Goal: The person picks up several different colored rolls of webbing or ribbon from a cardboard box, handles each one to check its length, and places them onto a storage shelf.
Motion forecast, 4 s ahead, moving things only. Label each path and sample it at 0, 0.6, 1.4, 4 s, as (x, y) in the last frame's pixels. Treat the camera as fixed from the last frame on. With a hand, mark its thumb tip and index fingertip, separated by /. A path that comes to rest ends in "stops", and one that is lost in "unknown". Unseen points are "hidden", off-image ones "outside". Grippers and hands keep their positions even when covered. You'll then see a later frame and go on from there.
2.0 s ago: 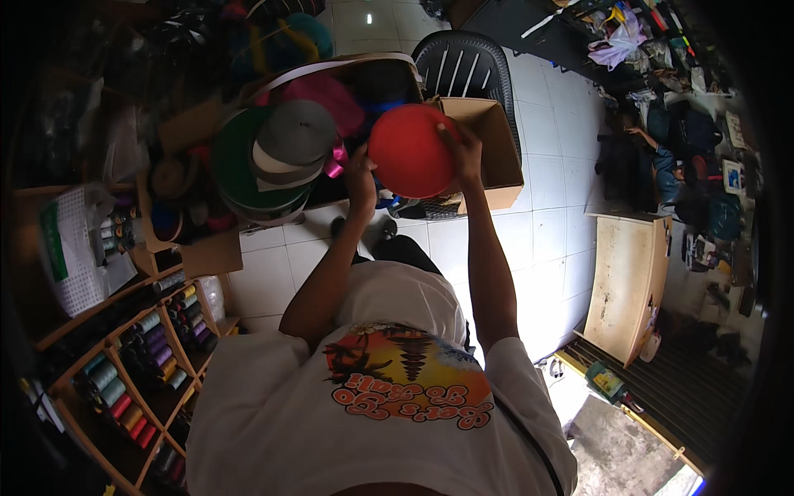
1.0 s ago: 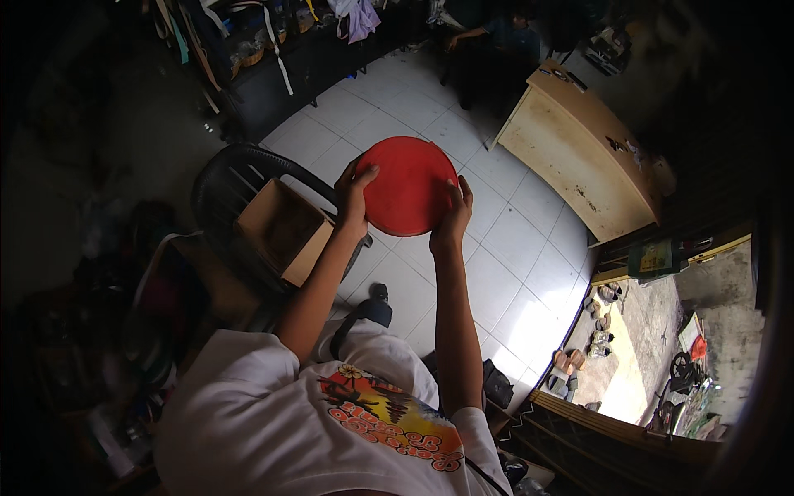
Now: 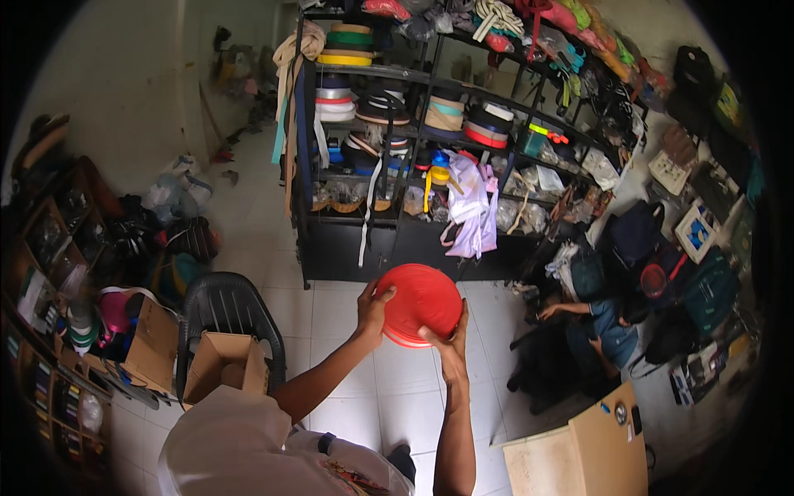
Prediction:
red webbing roll: (418, 304) (373, 154) (372, 28) hidden
left hand: (394, 287)/(389, 278) (370, 164)/(354, 142) (372, 34)/(356, 21) (282, 310)/(276, 310)
right hand: (419, 330)/(464, 300) (381, 174)/(398, 146) (381, 36)/(393, 25) (288, 297)/(285, 299)

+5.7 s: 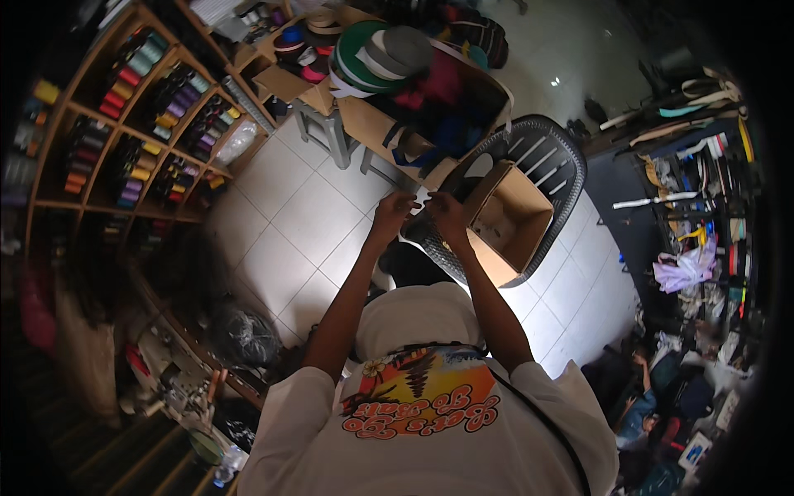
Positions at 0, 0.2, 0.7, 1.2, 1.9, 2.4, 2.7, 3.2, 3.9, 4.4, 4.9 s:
pink webbing roll: (437, 82) (437, 82) (438, 75) (436, 69) (432, 58) (451, 66) (473, 87) (482, 129) (493, 152) (573, 205) (579, 229)
gray webbing roll: (402, 52) (402, 52) (402, 52) (412, 47) (410, 47) (414, 49) (413, 51) (420, 56) (420, 60) (445, 68) hidden
left hand: (409, 204)/(414, 199) (411, 181)/(415, 179) (418, 101)/(421, 98) (414, 80)/(424, 53) (423, 85)/(429, 62) (416, 85)/(428, 62) (418, 87)/(428, 64) (431, 88)/(442, 65) (423, 86)/(441, 54) (431, 100)/(465, 76) (415, 129)/(442, 119)
right hand: (429, 202)/(429, 191) (439, 156)/(440, 149) (439, 98)/(425, 95) (448, 93)/(438, 89) (423, 89)/(439, 73) (446, 86)/(463, 84) (478, 109)/(487, 109) (494, 167)/(502, 165) (504, 193)/(509, 194) (580, 254)/(577, 256) (570, 276)/(577, 281)

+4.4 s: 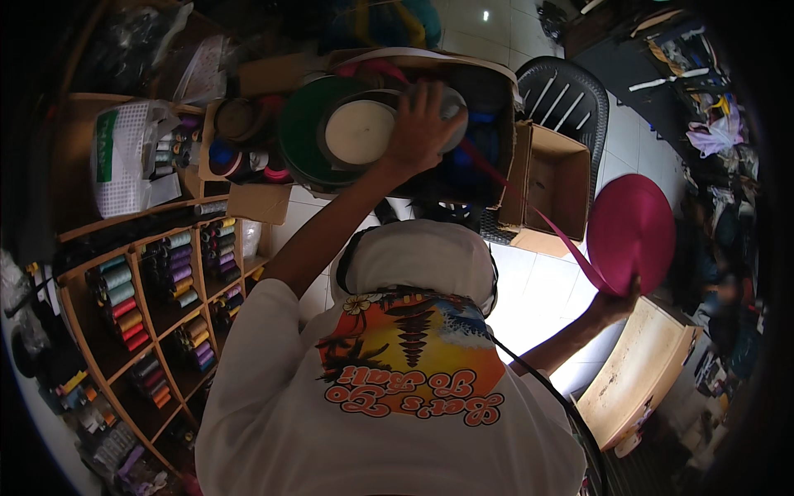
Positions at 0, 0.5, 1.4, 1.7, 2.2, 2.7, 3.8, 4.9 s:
pink webbing roll: (630, 236) (638, 260) (617, 169) (631, 208) (575, 277) (577, 309) (639, 349) (697, 301)
left hand: (437, 153)/(463, 108) (426, 166)/(448, 138) (547, 161)/(560, 172) (555, 159)/(568, 170) (598, 223)/(582, 213) (608, 273)/(587, 247) (669, 335)/(659, 298) (716, 287)/(705, 273)
right hand: (640, 280)/(636, 263) (632, 298)/(638, 290) (632, 216)/(631, 198) (635, 258)/(639, 243) (590, 320)/(591, 295) (599, 341)/(607, 317) (656, 366)/(667, 340) (707, 315)/(709, 299)

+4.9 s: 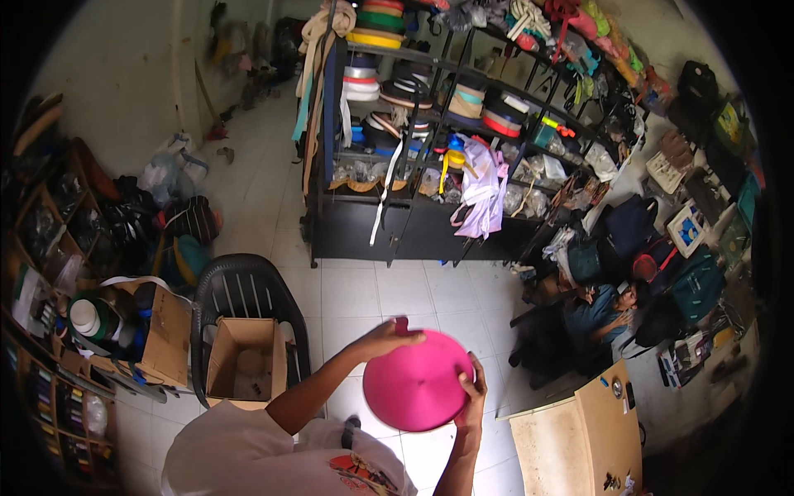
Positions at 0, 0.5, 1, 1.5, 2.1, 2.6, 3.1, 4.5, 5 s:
pink webbing roll: (418, 379) (442, 285) (452, 244) (443, 168) (433, 52) (424, 46) (423, 54) stops
left hand: (425, 337)/(415, 339) (429, 258)/(421, 271) (456, 213)/(442, 221) (442, 144)/(433, 149) (416, 30)/(413, 36) (406, 24)/(406, 31) (411, 30)/(400, 36) (408, 42)/(403, 39) (409, 43)/(405, 39)
right hand: (458, 378)/(468, 356) (462, 299)/(469, 284) (471, 230)/(463, 222) (458, 167)/(454, 155) (453, 53)/(454, 51) (446, 39)/(440, 41) (444, 41)/(443, 44) (433, 36)/(431, 43) (430, 38)/(432, 48)

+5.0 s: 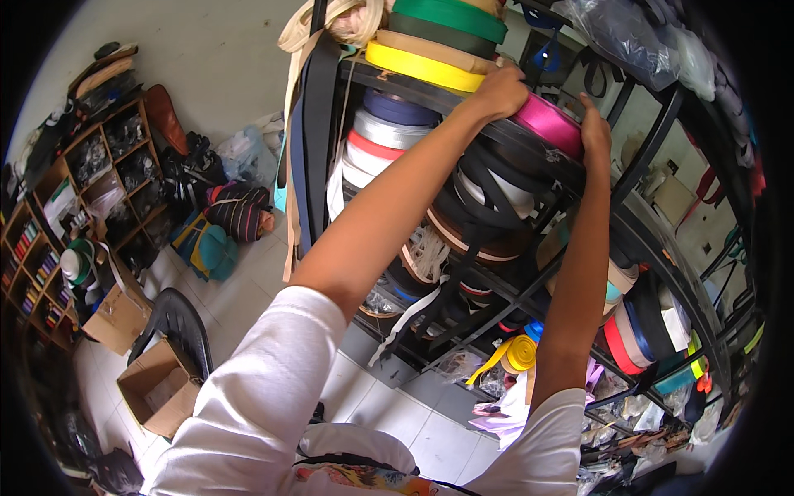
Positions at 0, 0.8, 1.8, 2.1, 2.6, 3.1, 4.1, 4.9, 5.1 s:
pink webbing roll: (546, 123) (547, 121) (531, 112) hidden hidden hidden hidden hidden hidden
left hand: (520, 86)/(520, 76) (509, 91)/(508, 86) (230, 398)/(228, 393) (150, 469)/(145, 463) (102, 470)/(97, 461) (74, 446)/(73, 440) (57, 316)/(59, 312) (82, 270)/(85, 257) (79, 269)/(86, 262)
right hand: (582, 93)/(586, 119) (589, 90)/(594, 123) (268, 364)/(271, 364) (174, 447)/(178, 443) (113, 464)/(116, 460) (77, 438)/(79, 437) (71, 319)/(81, 318) (81, 274)/(88, 278) (74, 271)/(82, 273)

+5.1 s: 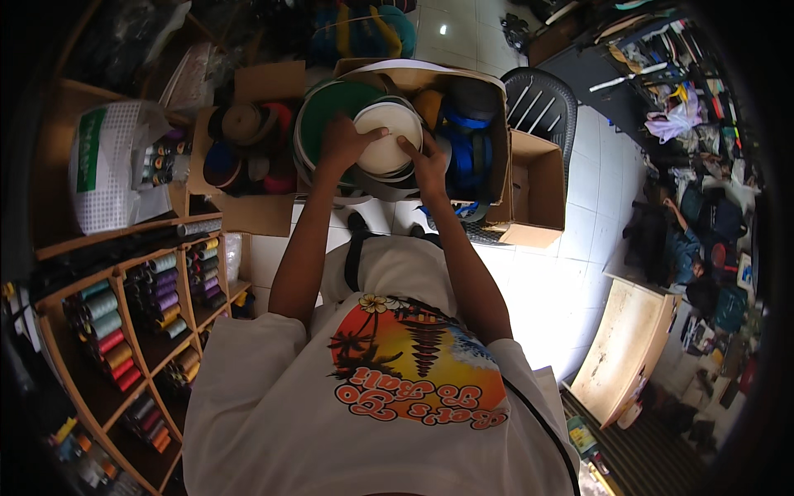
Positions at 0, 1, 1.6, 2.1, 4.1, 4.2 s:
cream webbing roll: (387, 136) (456, 137) (454, 98) (480, 176) (524, 167) (524, 167)
left hand: (387, 134)/(352, 122) (467, 108)/(454, 98) (422, 48)/(435, 61) (484, 155)/(467, 157) (430, 166)/(411, 162) (387, 141)/(355, 131)
right hand: (400, 140)/(407, 130) (469, 122)/(474, 88) (499, 85)/(490, 68) (512, 180)/(505, 165) (507, 159)/(504, 149) (432, 145)/(433, 132)

